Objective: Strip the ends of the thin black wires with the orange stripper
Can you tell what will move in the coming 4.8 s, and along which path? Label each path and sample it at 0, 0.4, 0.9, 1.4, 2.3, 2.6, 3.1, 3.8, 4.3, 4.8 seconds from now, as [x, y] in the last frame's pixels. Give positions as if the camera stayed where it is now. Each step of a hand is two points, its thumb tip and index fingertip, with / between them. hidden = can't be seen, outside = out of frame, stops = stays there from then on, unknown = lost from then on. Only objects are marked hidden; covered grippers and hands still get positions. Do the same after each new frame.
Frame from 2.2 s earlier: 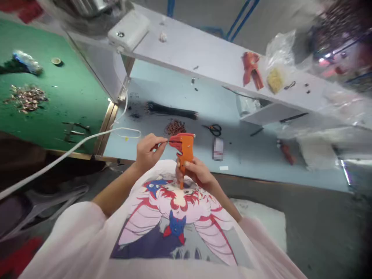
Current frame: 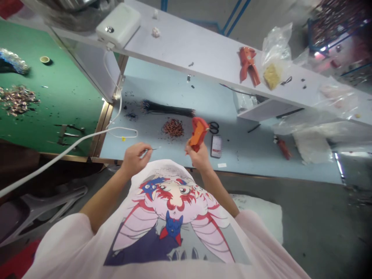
orange wire stripper: [199, 133] [188, 126] [188, 141] [183, 147] [185, 149] [185, 149] [185, 149] [192, 140] [195, 144] [189, 147]
thin black wire: [151, 150] [154, 138] [163, 135] [174, 146] [174, 151] [174, 150] [174, 150] [157, 149] [162, 126] [160, 135]
left hand: [152, 151]/[152, 152] [154, 141]/[155, 139] [162, 137]/[161, 137] [175, 147]/[172, 147] [178, 152]/[176, 151] [177, 151]/[176, 151] [177, 151]/[174, 150] [163, 131]/[163, 131] [160, 128]/[160, 128] [161, 137]/[160, 137]
right hand: [187, 146]/[190, 144] [182, 135]/[187, 131] [184, 153]/[179, 149] [185, 159]/[177, 157] [186, 160]/[180, 162] [185, 159]/[180, 162] [184, 158]/[180, 164] [191, 141]/[188, 141] [190, 149]/[189, 148] [186, 164]/[180, 159]

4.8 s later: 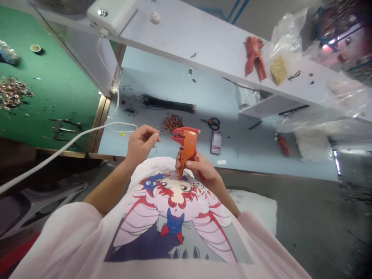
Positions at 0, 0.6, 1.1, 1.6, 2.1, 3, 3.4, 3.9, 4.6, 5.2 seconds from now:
orange wire stripper: [189, 145] [186, 149] [185, 150] [184, 150] [183, 150] [186, 150] [185, 149] [185, 149] [188, 152] [185, 153]
thin black wire: [159, 133] [163, 139] [163, 140] [162, 140] [163, 140] [165, 140] [163, 139] [165, 139] [165, 140] [165, 142]
left hand: [159, 134]/[158, 135] [161, 143]/[163, 142] [162, 143]/[163, 143] [161, 142]/[162, 142] [162, 142]/[163, 142] [163, 141]/[165, 142] [163, 139]/[163, 142] [164, 139]/[166, 139] [164, 141]/[164, 143] [165, 142]/[164, 146]
right hand: [186, 163]/[179, 158] [184, 169]/[177, 164] [180, 166]/[175, 166] [178, 166]/[175, 167] [176, 168]/[178, 171] [182, 169]/[178, 168] [179, 168]/[179, 170] [178, 164]/[183, 170] [184, 169]/[179, 164] [181, 168]/[177, 166]

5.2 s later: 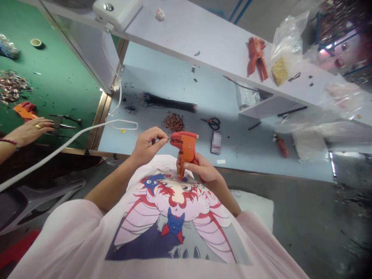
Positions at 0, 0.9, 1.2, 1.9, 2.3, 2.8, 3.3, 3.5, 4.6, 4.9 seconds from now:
orange wire stripper: [188, 150] [188, 148] [188, 148] [186, 150] [185, 151] [187, 152] [190, 149] [192, 148] [208, 141] [210, 137]
thin black wire: [167, 139] [166, 139] [167, 140] [164, 143] [164, 143] [166, 143] [167, 142] [167, 141] [167, 157] [168, 155]
left hand: [168, 139]/[166, 143] [167, 140]/[168, 140] [167, 141]/[169, 143] [164, 144]/[165, 148] [164, 145]/[166, 146] [165, 144]/[167, 147] [165, 144]/[168, 146] [165, 144]/[167, 144] [164, 160]/[168, 162] [168, 156]/[170, 156]
right hand: [184, 165]/[179, 163] [183, 161]/[183, 166] [186, 163]/[182, 164] [184, 166]/[181, 168] [181, 166]/[182, 170] [182, 165]/[182, 169] [184, 162]/[186, 168] [193, 161]/[184, 161] [185, 156]/[184, 151] [185, 153]/[187, 148]

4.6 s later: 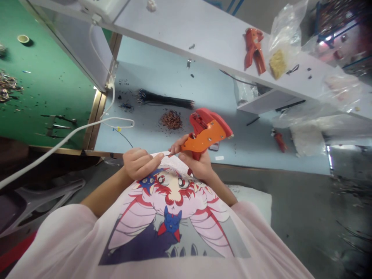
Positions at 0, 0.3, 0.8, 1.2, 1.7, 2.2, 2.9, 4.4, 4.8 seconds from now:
orange wire stripper: [203, 138] [205, 133] [199, 129] [194, 135] [173, 147] [175, 146] [182, 144] [182, 143] [185, 134]
thin black wire: [162, 156] [163, 153] [150, 133] [148, 130] [152, 136] [150, 133] [160, 135] [161, 137] [157, 134]
left hand: [160, 159]/[163, 161] [163, 154]/[165, 155] [150, 136]/[148, 137] [146, 134]/[146, 133] [150, 139]/[150, 138] [149, 135]/[149, 135] [160, 138]/[161, 138] [161, 140]/[163, 138] [155, 137]/[157, 136]
right hand: [180, 155]/[179, 149] [180, 151]/[182, 146] [189, 145]/[187, 138] [191, 146]/[192, 143] [177, 152]/[178, 148] unknown

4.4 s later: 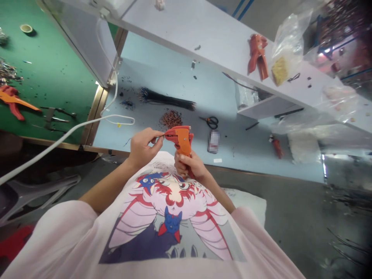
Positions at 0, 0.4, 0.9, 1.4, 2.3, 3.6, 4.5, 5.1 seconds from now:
orange wire stripper: [183, 143] [186, 134] [178, 146] stops
thin black wire: [163, 136] [159, 132] [162, 136] [165, 138] [150, 129] [153, 131] [144, 132] [148, 126]
left hand: [162, 138]/[164, 137] [157, 134]/[159, 134] [161, 138]/[163, 138] [163, 140]/[166, 140] [151, 132]/[149, 131] [153, 133]/[151, 134] [145, 133]/[144, 133] [150, 128]/[148, 128]
right hand: [182, 156]/[180, 160] [183, 145]/[185, 142] [179, 150]/[182, 145] [173, 140]/[170, 141] [180, 149]/[182, 143] [189, 148]/[187, 144] [183, 138]/[184, 134] [181, 155]/[183, 148]

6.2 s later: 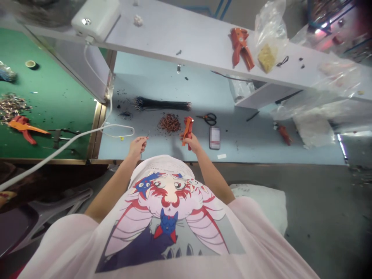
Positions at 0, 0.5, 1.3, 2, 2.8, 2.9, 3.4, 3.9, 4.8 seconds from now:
orange wire stripper: [188, 130] [176, 138] [170, 140] [166, 141] [170, 143] [170, 143] [172, 142] [172, 139] [184, 143]
thin black wire: [146, 138] [155, 136] [153, 133] [161, 143] [163, 145] [163, 145] [164, 144] [163, 142] [130, 142]
left hand: [147, 139]/[147, 139] [156, 137]/[154, 138] [153, 135]/[153, 135] [164, 144]/[163, 146] [169, 146]/[167, 145] [169, 146]/[167, 146] [169, 143]/[168, 145] [165, 143]/[163, 144] [132, 145]/[132, 146]
right hand: [183, 141]/[181, 135] [178, 148]/[178, 144] [177, 151]/[168, 149] [177, 153]/[168, 153] [178, 150]/[171, 155] [177, 149]/[172, 155] [174, 147]/[172, 154] [173, 136]/[171, 143] [183, 151]/[184, 148]

